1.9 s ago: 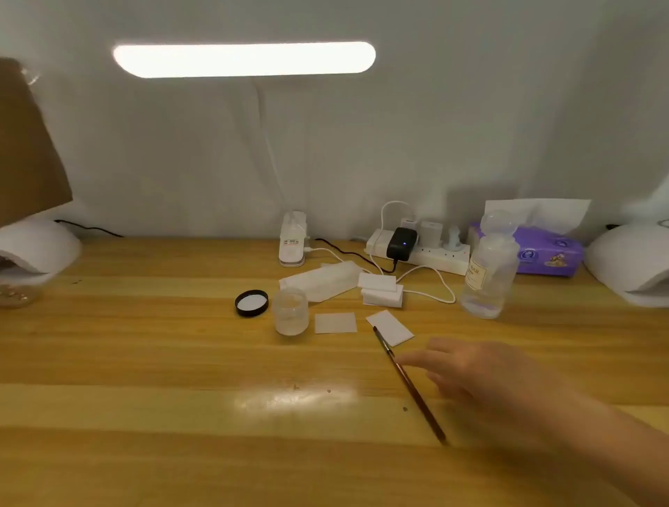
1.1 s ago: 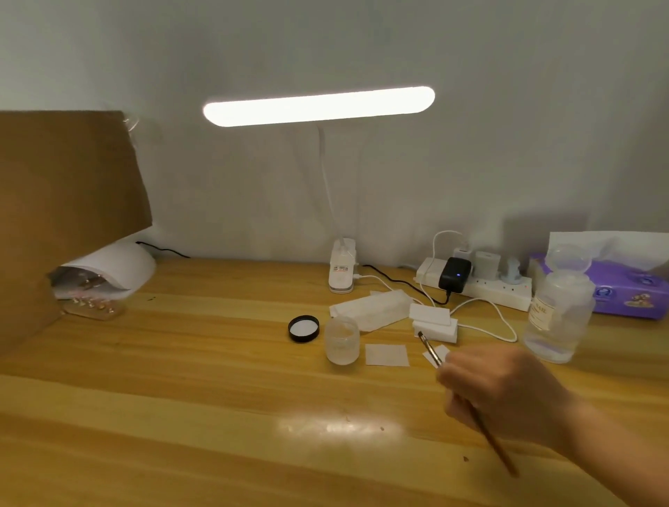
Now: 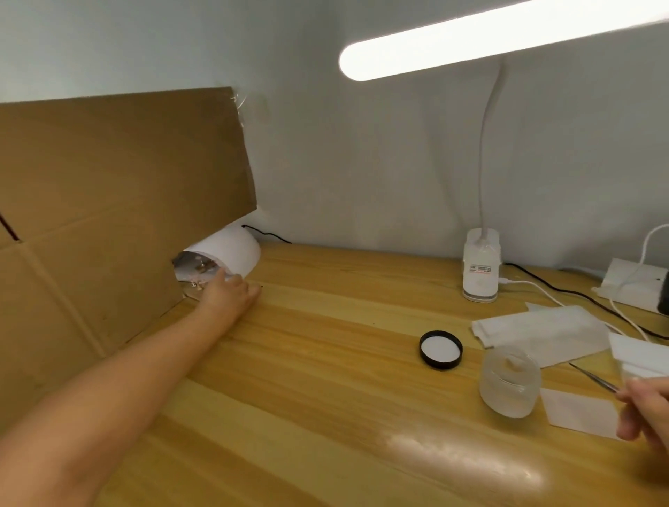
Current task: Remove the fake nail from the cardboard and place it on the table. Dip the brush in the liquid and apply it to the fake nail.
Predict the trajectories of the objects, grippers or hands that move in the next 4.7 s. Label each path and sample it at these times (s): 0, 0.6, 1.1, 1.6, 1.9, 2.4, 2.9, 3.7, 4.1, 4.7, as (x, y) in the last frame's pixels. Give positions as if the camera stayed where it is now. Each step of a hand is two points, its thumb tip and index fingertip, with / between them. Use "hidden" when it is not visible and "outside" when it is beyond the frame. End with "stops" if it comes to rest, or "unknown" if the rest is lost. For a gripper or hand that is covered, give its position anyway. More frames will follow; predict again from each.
brown-handled nail brush: (643, 402) outside outside outside outside outside outside outside outside outside
wooden nail display stand: (207, 294) (312, 365) outside outside outside outside outside (646, 491) (650, 493) (657, 501)
left hand: (227, 307)/(256, 276) (277, 320)/(293, 306) outside outside outside outside (380, 310)/(391, 294) (487, 384)/(494, 309) (553, 445)/(564, 364) (618, 496)/(579, 452)
right hand: (622, 366)/(599, 399) (666, 373)/(611, 373) outside outside outside outside outside/(666, 447) outside/(632, 440) outside/(641, 430) outside

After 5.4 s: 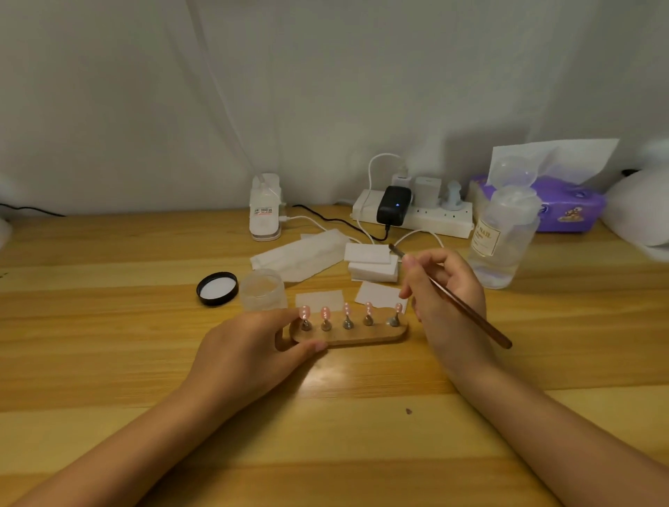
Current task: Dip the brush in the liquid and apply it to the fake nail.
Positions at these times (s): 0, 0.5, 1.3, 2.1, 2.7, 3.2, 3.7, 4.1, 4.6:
brown-handled nail brush: (451, 296) (466, 291) (447, 292) (370, 246) (274, 247) (289, 234) (278, 245) stops
pink fake nail on metal holder: (396, 314) (396, 314) (403, 320) (282, 326) stops
left hand: (327, 336)/(313, 292) (395, 331)/(372, 298) (408, 321)/(404, 318) (293, 335)/(300, 326) stops
right hand: (405, 254)/(404, 266) (445, 241)/(416, 265) (420, 247)/(403, 269) (313, 238)/(336, 246) (226, 255)/(260, 264) (252, 228)/(274, 247) (241, 249)/(263, 262) (243, 246)/(259, 261) (246, 242)/(263, 259)

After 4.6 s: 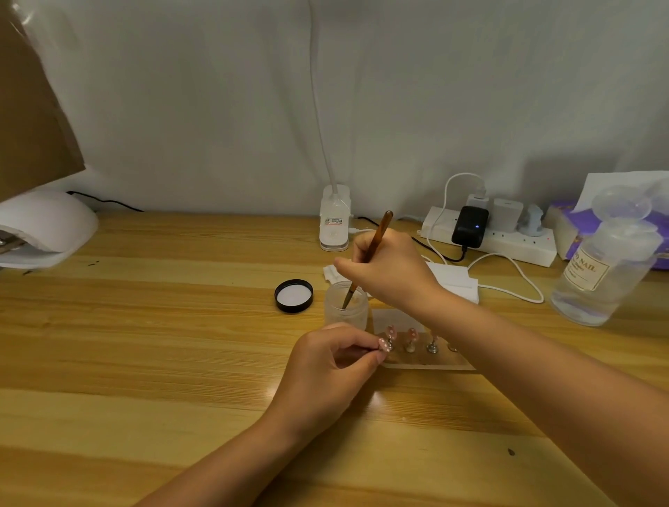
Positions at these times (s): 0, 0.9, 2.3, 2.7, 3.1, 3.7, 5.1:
brown-handled nail brush: (367, 260) (439, 252) (511, 389) (514, 386) (513, 386) (518, 385) (532, 400)
pink fake nail on metal holder: (384, 345) (381, 343) (390, 355) stops
left hand: (387, 354)/(399, 346) (383, 349)/(396, 340) (391, 361)/(408, 350) (391, 363)/(409, 353) (392, 365)/(409, 355) (392, 363)/(411, 357) (399, 365)/(404, 363)
right hand: (335, 254)/(355, 273) (405, 231)/(419, 255) (465, 340)/(426, 361) (467, 336)/(430, 362) (458, 338)/(426, 368) (466, 339)/(432, 376) (490, 340)/(445, 375)

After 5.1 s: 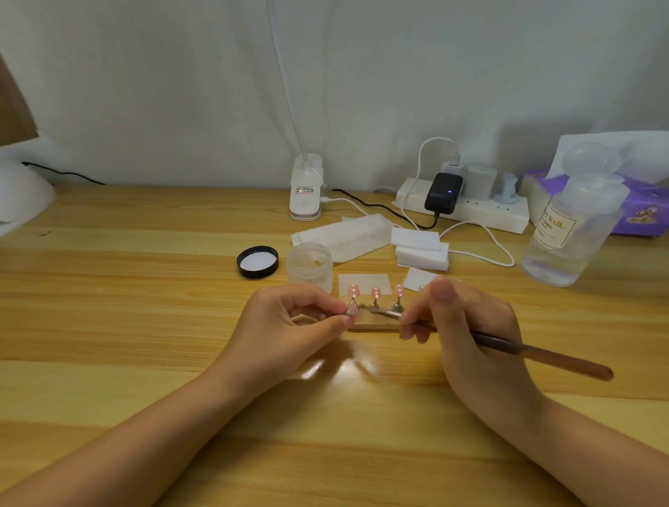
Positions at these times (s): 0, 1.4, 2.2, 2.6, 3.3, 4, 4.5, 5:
brown-handled nail brush: (485, 340) (468, 332) (472, 335) (485, 339) (465, 339) (459, 335) (466, 334) (476, 335)
left hand: (358, 320)/(361, 317) (357, 320)/(361, 315) (355, 324)/(358, 317) (362, 320)/(365, 313) (349, 315)/(366, 309) stops
right hand: (442, 278)/(401, 324) (420, 282)/(387, 317) (413, 289)/(382, 325) (423, 281)/(408, 290) (408, 286)/(378, 321) (400, 287)/(372, 315) (414, 285)/(377, 317) (424, 284)/(385, 321)

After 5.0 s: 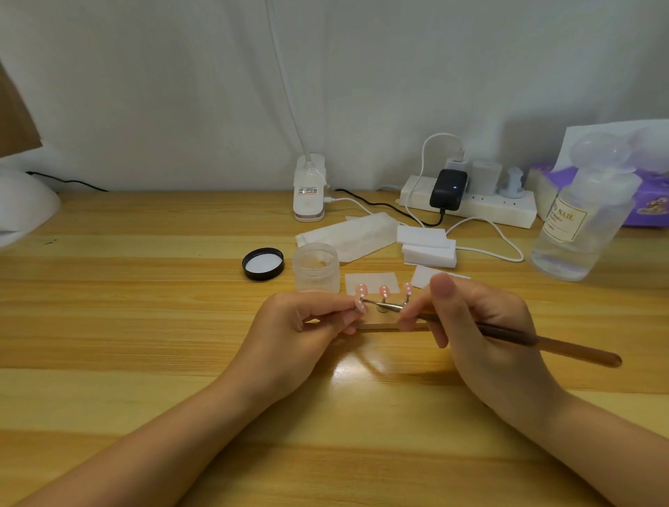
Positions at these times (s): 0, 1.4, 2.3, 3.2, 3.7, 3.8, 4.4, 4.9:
brown-handled nail brush: (491, 331) (494, 333) (496, 330) (534, 302) (554, 279) stops
pink fake nail on metal holder: (360, 306) (359, 308) (362, 308) (358, 297) (433, 263) (446, 262) (464, 293) (457, 300)
left hand: (358, 314)/(378, 306) (358, 319)/(377, 308) (364, 321)/(380, 304) (363, 313)/(370, 290) (443, 274)/(450, 259) (455, 274)/(465, 254) (478, 300)/(491, 274) (459, 300)/(455, 272)
right hand: (436, 280)/(396, 320) (428, 277)/(397, 324) (428, 274)/(402, 320) (493, 237)/(443, 277) (517, 218)/(485, 239) (522, 220)/(489, 240) (527, 223)/(495, 242) (505, 223)/(487, 239)

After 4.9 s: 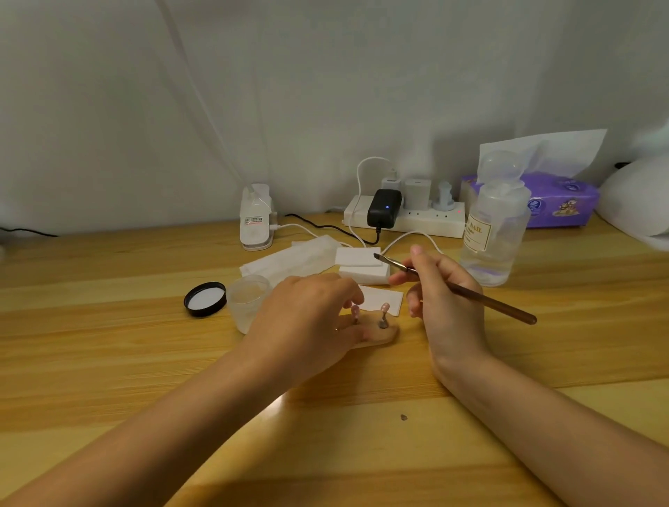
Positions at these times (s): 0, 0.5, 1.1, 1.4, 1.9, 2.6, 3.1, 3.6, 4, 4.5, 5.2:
brown-handled nail brush: (456, 289) (455, 289) (417, 257) (315, 219) (258, 261) (259, 254) (280, 233) (317, 233) (332, 223) (357, 339) (350, 351)
pink fake nail on metal holder: (355, 314) (359, 320) (230, 327) (214, 311) (205, 306) (207, 307) (214, 310) (219, 311) (224, 313) (262, 336) (264, 343)
left hand: (381, 318)/(379, 291) (367, 307)/(377, 302) (236, 342)/(246, 330) (218, 321)/(230, 314) (212, 313)/(222, 309) (215, 314)/(224, 309) (220, 317)/(228, 315) (222, 321)/(231, 311) (225, 325)/(234, 314) (261, 350)/(275, 334) (260, 353)/(276, 341)
right hand: (413, 243)/(396, 260) (414, 246)/(395, 261) (354, 223)/(358, 241) (251, 227)/(278, 233) (212, 286)/(239, 279) (226, 278)/(241, 274) (243, 243)/(260, 248) (278, 234)/(294, 245) (287, 212)/(302, 231) (289, 301)/(283, 318) (297, 306)/(280, 333)

